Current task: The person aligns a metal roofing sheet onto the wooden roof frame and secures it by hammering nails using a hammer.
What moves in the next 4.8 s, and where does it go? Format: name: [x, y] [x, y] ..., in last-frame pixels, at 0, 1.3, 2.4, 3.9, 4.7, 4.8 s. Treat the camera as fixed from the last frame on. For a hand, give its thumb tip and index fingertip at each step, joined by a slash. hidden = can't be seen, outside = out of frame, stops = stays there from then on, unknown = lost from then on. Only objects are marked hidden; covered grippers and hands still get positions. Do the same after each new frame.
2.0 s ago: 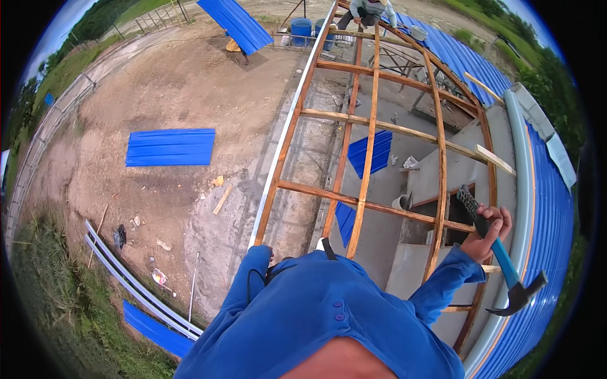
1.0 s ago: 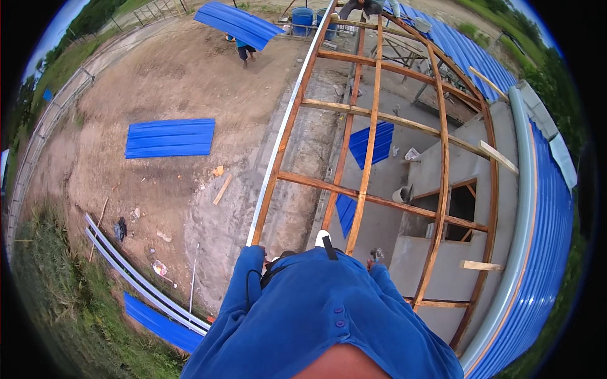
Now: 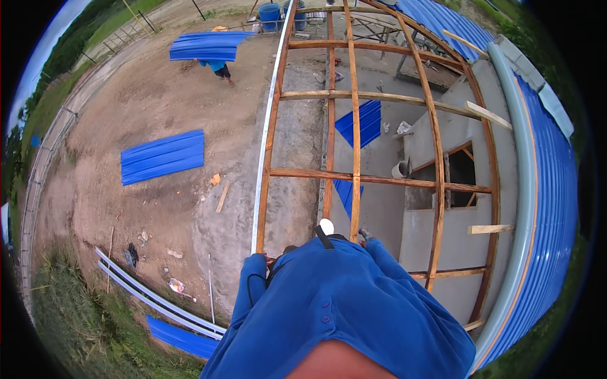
claw hammer with blue handle: [364, 236] [356, 234] [364, 238] [376, 183] [424, 191] [424, 191]
left hand: [262, 255]/[266, 255] [269, 247]/[272, 246] [258, 246]/[260, 243] [212, 210]/[213, 213] [283, 129]/[284, 129] [287, 132]/[289, 133]
right hand: [357, 243]/[363, 239] [350, 241]/[355, 240] [356, 243]/[363, 245] [367, 183]/[370, 190] [418, 191]/[421, 199] [417, 193]/[420, 201]

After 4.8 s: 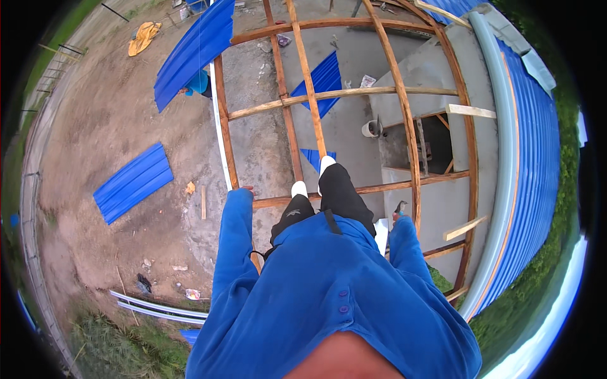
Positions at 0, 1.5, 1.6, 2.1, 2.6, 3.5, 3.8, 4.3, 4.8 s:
claw hammer with blue handle: [398, 210] [376, 153] [373, 147] [368, 151] [368, 146] [367, 137] [367, 134] hidden hidden
left hand: [250, 193]/[252, 189] [254, 186]/[257, 183] [253, 181]/[256, 179] [244, 165]/[247, 165] [237, 154]/[239, 156] [251, 143]/[254, 142] [253, 142]/[255, 143] [246, 140]/[249, 142] [251, 136]/[255, 137]
right hand: [392, 214]/[395, 220] [371, 159]/[376, 163] [368, 154]/[373, 159] [359, 156]/[366, 161] unknown

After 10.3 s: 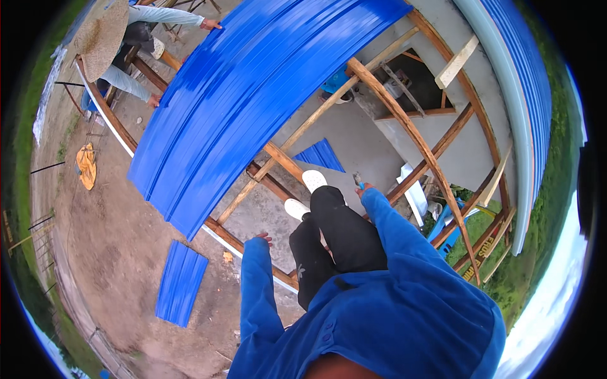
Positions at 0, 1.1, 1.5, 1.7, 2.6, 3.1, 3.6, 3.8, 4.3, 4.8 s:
claw hammer with blue handle: [359, 183] [356, 173] [363, 154] [400, 183] [405, 203] [404, 198] [398, 195] stops
long blue metal roofing sheet: [239, 90] [235, 117] [255, 96] [265, 89] [248, 103] [252, 78] [252, 83] [263, 65] [253, 62] [258, 66]
left hand: [265, 236]/[265, 232] [256, 168]/[248, 157] [251, 166]/[246, 156] [253, 162]/[249, 152] [253, 157]/[250, 149] [253, 148]/[250, 142] [254, 153]/[252, 145] [254, 151]/[251, 144] [250, 152]/[247, 145] [257, 149]/[254, 142]
right hand: [355, 190]/[362, 189] [351, 173]/[356, 177] [362, 156]/[367, 159] [395, 180]/[399, 184] [397, 201]/[408, 204] [396, 195]/[406, 198] stops

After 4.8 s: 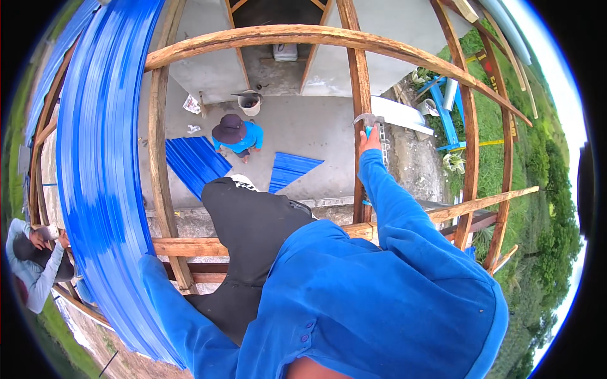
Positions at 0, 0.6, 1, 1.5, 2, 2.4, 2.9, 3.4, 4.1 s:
claw hammer with blue handle: [368, 131] [371, 127] [376, 117] [372, 107] [372, 104] [326, 121] [239, 160] [133, 274] [331, 352]
long blue metal roofing sheet: [100, 175] [104, 187] [111, 205] [120, 245] [116, 234] stops
left hand: [153, 256]/[147, 251] [155, 254]/[155, 252] [165, 239]/[154, 235] [178, 222]/[173, 218] [176, 219]/[170, 215] [169, 223]/[171, 222] [196, 243]/[184, 235] [181, 296]/[173, 286] [339, 344]/[345, 345]
right hand: [359, 131]/[373, 124] [364, 126]/[377, 121] [369, 118]/[380, 112] [344, 81]/[355, 70] [330, 71]/[339, 60] [361, 88]/[371, 81] [214, 152]/[216, 147] [113, 251]/[105, 237] [185, 213]/[192, 207]

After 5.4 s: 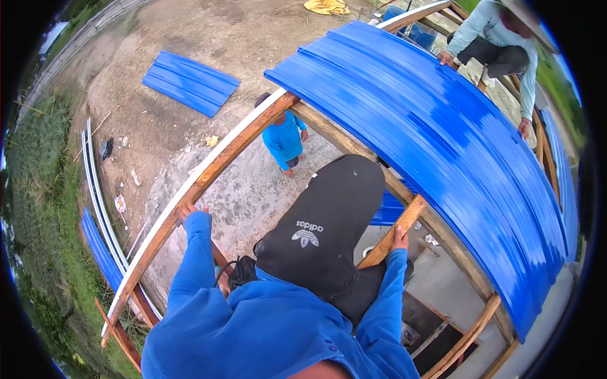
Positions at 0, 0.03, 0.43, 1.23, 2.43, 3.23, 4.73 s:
long blue metal roofing sheet: [451, 142] [451, 142] [451, 142] [465, 160] [463, 164] [457, 163] [457, 166]
left hand: [206, 208]/[190, 206] [207, 196]/[192, 188] [409, 141]/[416, 121] [382, 152]/[394, 149] [428, 218]/[441, 208] [408, 217]/[419, 203] [401, 230]/[412, 220]
right hand: [400, 225]/[399, 223] [398, 225]/[398, 223] [420, 224]/[434, 230] [467, 236]/[461, 235] [465, 252]/[460, 251] [465, 249]/[466, 253] [465, 248]/[465, 257]

